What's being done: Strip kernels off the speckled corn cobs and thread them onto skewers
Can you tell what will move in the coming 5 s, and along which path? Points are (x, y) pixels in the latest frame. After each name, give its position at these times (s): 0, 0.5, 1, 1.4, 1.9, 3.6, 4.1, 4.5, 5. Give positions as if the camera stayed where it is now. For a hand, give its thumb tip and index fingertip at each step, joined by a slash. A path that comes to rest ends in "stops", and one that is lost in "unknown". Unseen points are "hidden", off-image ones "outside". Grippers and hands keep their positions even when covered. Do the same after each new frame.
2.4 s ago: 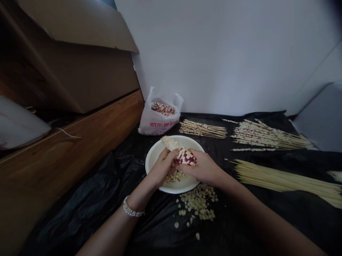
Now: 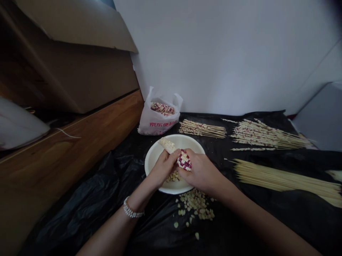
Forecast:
left hand: (183, 149)/(182, 151) (177, 149)/(177, 152) (178, 144)/(176, 154) (175, 143)/(175, 155) (172, 142)/(175, 158) unknown
right hand: (180, 167)/(182, 160) (179, 164)/(179, 156) (181, 163)/(179, 149) (181, 164)/(180, 149) (183, 163)/(181, 146) (187, 163)/(182, 148) (187, 163)/(181, 146) (187, 161)/(181, 145) (187, 162)/(184, 150)

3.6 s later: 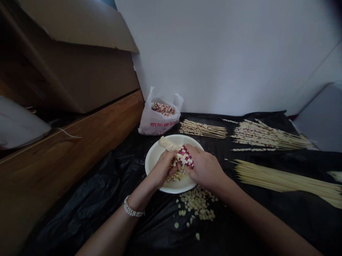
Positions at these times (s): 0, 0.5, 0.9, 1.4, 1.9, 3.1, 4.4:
right hand: (187, 164)/(183, 148) (187, 163)/(182, 146) (187, 161)/(181, 145) (188, 162)/(184, 150) (185, 165)/(183, 154) (186, 166)/(183, 152) (183, 165)/(181, 158)

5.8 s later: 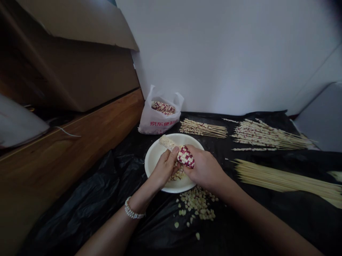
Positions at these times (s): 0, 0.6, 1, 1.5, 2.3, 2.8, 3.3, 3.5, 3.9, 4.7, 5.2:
left hand: (181, 146)/(181, 156) (181, 144)/(180, 158) (182, 146)/(182, 156) (181, 144)/(178, 156) (181, 144)/(180, 156) (178, 150)/(180, 157) (179, 147)/(182, 151) (182, 147)/(183, 151) (180, 148)/(182, 157) (178, 156)/(178, 154) (175, 141)/(178, 158)
right hand: (185, 164)/(183, 153) (187, 165)/(184, 150) (188, 162)/(183, 143) (186, 164)/(181, 148) (187, 163)/(181, 147) (190, 163)/(183, 143) (195, 157)/(186, 141) (194, 158)/(186, 141) (196, 155)/(187, 140) (193, 152)/(184, 140) (194, 158)/(186, 140)

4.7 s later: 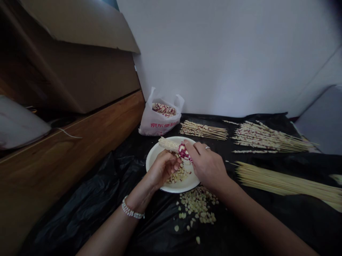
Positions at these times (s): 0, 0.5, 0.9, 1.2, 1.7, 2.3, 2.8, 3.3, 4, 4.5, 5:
speckled purple and white corn cob: (178, 149) (180, 149) (182, 149) (181, 150) (179, 154) (181, 151) (191, 140) (194, 137) (188, 144) (190, 141) (188, 143)
left hand: (178, 158)/(178, 157) (175, 144)/(179, 161) (175, 147)/(176, 158) (174, 147)/(177, 164) (172, 151)/(170, 164) (172, 146)/(176, 159) (175, 154)/(174, 158) (231, 230)/(234, 228) (230, 209)/(239, 205) (176, 147)/(179, 150) (179, 146)/(179, 150)
right hand: (193, 154)/(185, 143) (194, 160)/(187, 142) (192, 161)/(185, 148) (194, 163)/(185, 144) (190, 168)/(180, 152) (195, 163)/(185, 144) (198, 156)/(195, 136) (196, 153)/(197, 138) (192, 142)/(191, 145) (199, 136)/(193, 151) (194, 137)/(191, 154)

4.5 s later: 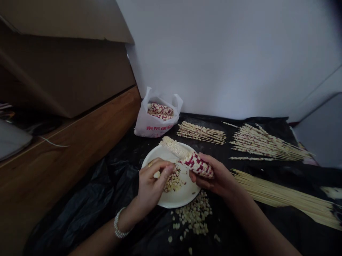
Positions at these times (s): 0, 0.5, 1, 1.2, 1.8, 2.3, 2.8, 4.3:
speckled purple and white corn cob: (188, 157) (185, 160) (185, 157) (186, 157) (190, 164) (192, 159) (191, 155) (193, 147)
left hand: (172, 165)/(175, 169) (176, 164)/(176, 167) (173, 160)/(171, 169) (168, 161)/(170, 157) (182, 168)/(177, 155) (182, 164)/(190, 166) (186, 156)/(199, 162) (186, 160)/(199, 155)
right hand: (197, 153)/(190, 168) (192, 154)/(187, 172) (192, 162)/(188, 169) (194, 159)/(190, 174) (222, 181)/(186, 152) (194, 157)/(195, 160) (188, 138)/(181, 142) (189, 129)/(187, 136)

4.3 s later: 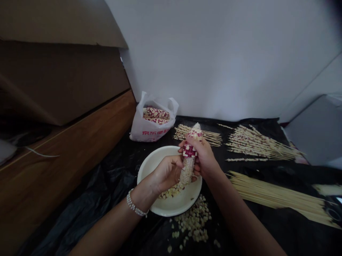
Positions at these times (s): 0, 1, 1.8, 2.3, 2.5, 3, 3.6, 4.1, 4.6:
left hand: (184, 167)/(196, 162) (185, 162)/(194, 165) (188, 158)/(197, 169) (193, 160)/(196, 164) (199, 165)/(198, 165) (191, 157)/(197, 165) (192, 161)/(196, 167) (189, 158)/(195, 165) (189, 161)/(195, 166)
right hand: (185, 136)/(184, 143) (184, 141)/(187, 139) (191, 133)/(186, 143) (191, 134)/(187, 142) (191, 134)/(187, 142) (190, 135)/(188, 141) stops

